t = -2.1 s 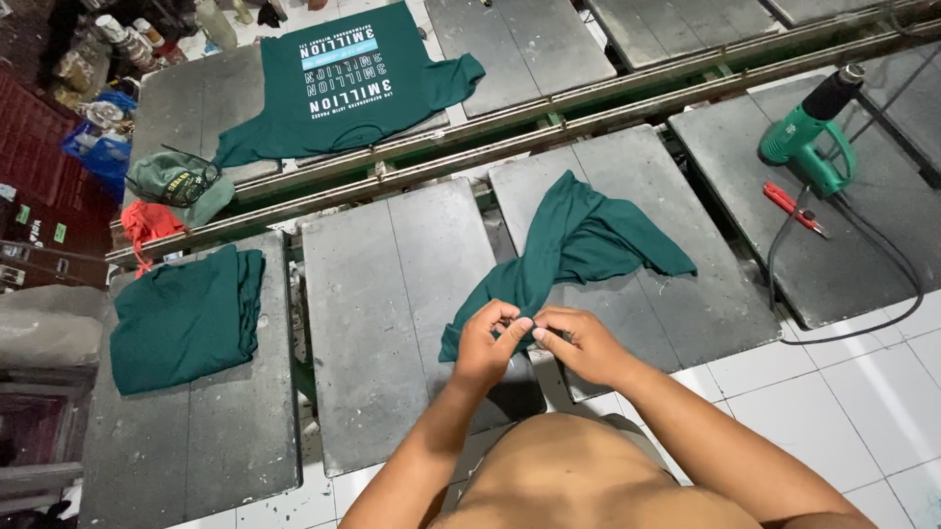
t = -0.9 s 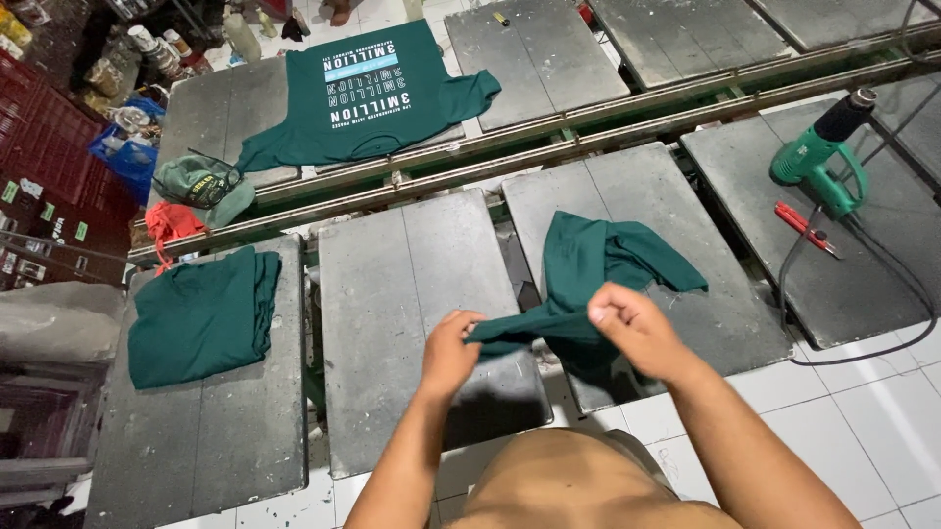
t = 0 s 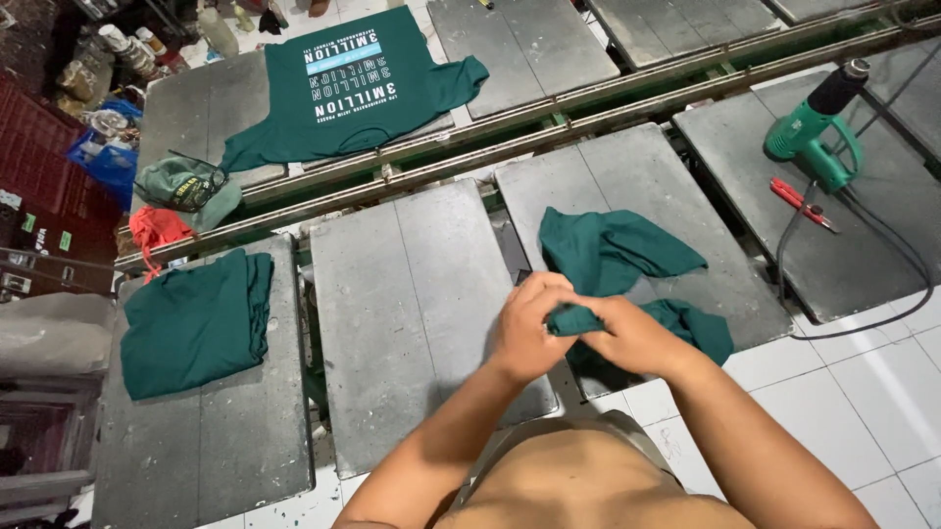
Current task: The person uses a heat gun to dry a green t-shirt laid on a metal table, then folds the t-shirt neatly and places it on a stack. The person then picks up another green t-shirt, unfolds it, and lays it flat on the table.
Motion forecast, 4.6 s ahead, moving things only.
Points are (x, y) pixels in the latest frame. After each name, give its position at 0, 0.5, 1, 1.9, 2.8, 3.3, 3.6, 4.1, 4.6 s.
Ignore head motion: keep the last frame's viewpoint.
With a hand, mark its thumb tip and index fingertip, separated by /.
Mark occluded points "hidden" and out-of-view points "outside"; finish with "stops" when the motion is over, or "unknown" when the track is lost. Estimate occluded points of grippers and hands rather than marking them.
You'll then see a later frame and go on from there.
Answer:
plain dark green t-shirt: (606, 279) (608, 288) (635, 306) (680, 282) (609, 280) (496, 222) (428, 140) (491, 251) (498, 292)
left hand: (575, 315)/(583, 303) (549, 311)/(559, 306) (619, 343)/(613, 309) (491, 269)/(493, 259) (409, 298)/(407, 301) (258, 167)/(259, 168) (179, 53)/(147, 48) (380, 400)/(388, 365) (406, 467)/(419, 444)
right hand: (576, 341)/(558, 315) (619, 314)/(596, 320) (648, 298)/(622, 295) (835, 208)/(821, 207) (708, 217)/(700, 213) (662, 107)/(671, 115) (683, 13)/(697, 15) (660, 264)/(641, 263) (671, 339)/(653, 344)

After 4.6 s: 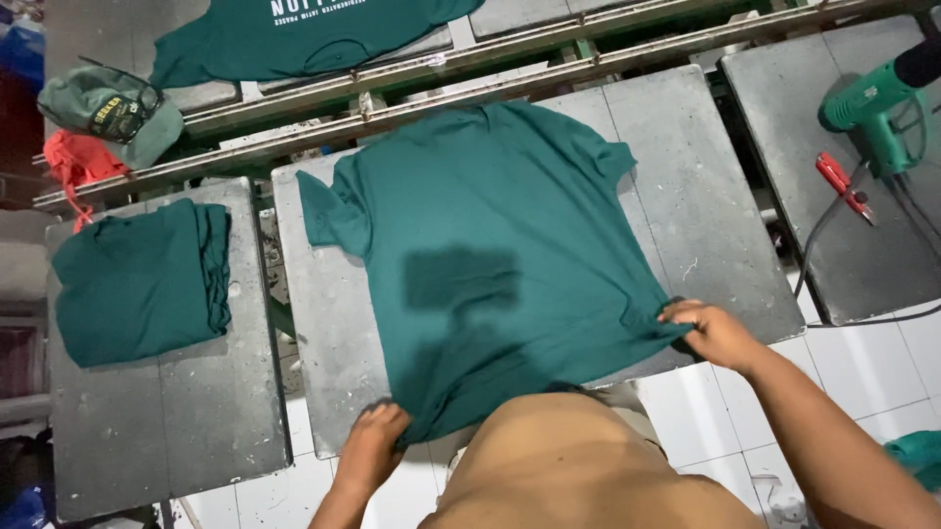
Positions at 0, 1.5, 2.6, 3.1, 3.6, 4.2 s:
plain dark green t-shirt: (500, 264) (507, 265) (512, 240) stops
left hand: (394, 446)/(408, 425) (362, 182)/(353, 182) (368, 160)/(353, 165) (304, 204)/(294, 198) (318, 203)/(296, 187) (289, 227)/(286, 231)
right hand: (683, 328)/(663, 333) (616, 147)/(620, 138) (631, 112)/(644, 105) (662, 128)/(676, 133) (665, 137)/(674, 139) (692, 123)/(698, 131)

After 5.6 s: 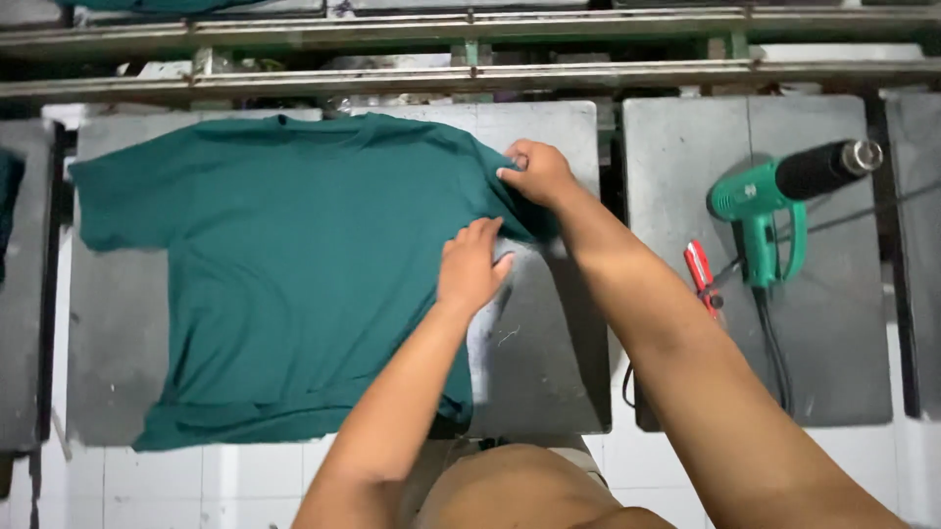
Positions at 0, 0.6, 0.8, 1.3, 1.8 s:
plain dark green t-shirt: (316, 272) (336, 273) (322, 263) (335, 254) (332, 243)
left hand: (504, 259)/(495, 225) (388, 157)/(389, 153) (328, 134)/(328, 121) (345, 125)/(335, 102) (533, 217)/(518, 186)
right hand: (504, 169)/(510, 154) (515, 161)/(509, 142) (514, 159)/(513, 145) (516, 144)/(519, 136) (548, 108)/(548, 89)

